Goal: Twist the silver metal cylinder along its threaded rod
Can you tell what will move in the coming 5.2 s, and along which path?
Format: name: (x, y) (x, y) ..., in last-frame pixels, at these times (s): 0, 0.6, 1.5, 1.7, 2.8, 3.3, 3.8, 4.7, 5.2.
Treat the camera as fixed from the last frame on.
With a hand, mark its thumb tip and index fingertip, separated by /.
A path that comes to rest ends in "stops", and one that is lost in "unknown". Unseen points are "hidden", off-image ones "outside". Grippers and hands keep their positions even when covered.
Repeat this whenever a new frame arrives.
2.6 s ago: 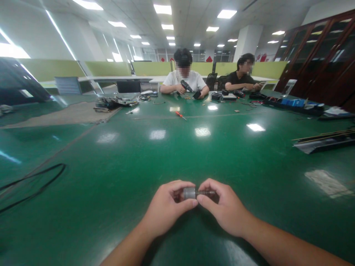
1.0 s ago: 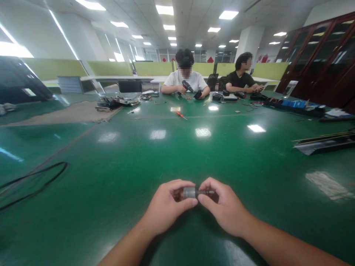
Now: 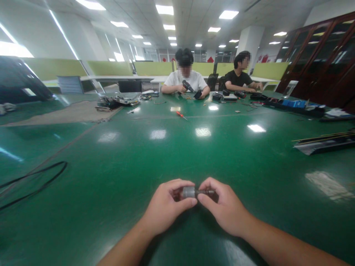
left hand: (197, 201)/(196, 190) (197, 201)/(196, 190) (196, 200)/(196, 188) (196, 200)/(195, 188) (196, 199)/(194, 188) (195, 199)/(193, 187) (196, 199)/(193, 187) (194, 196)/(192, 186) (193, 195)/(192, 185)
right hand: (200, 195)/(200, 197) (200, 195)/(201, 198) (200, 193)/(202, 198) (201, 193)/(202, 198) (201, 191)/(202, 196) (201, 191)/(203, 196) (201, 191)/(203, 197) (201, 190)/(203, 194) (203, 188)/(204, 194)

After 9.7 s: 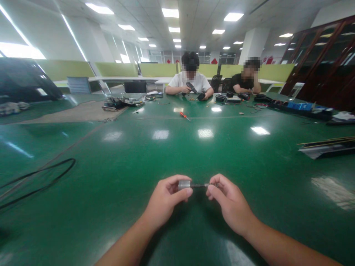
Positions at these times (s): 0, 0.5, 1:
right hand: (208, 185)/(210, 191) (209, 184)/(210, 191) (233, 169)/(230, 188)

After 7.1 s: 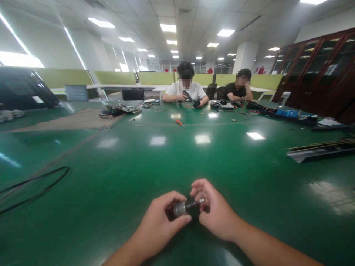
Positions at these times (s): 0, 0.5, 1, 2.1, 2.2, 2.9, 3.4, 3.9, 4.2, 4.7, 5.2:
left hand: (189, 218)/(188, 208) (193, 214)/(194, 207) (192, 215)/(193, 204) stops
right hand: (203, 219)/(192, 192) (200, 213)/(193, 199) (198, 214)/(191, 204) (195, 211)/(191, 207) (195, 211)/(191, 208) (194, 209)/(192, 208) (195, 209)/(193, 209) (193, 210)/(194, 209) stops

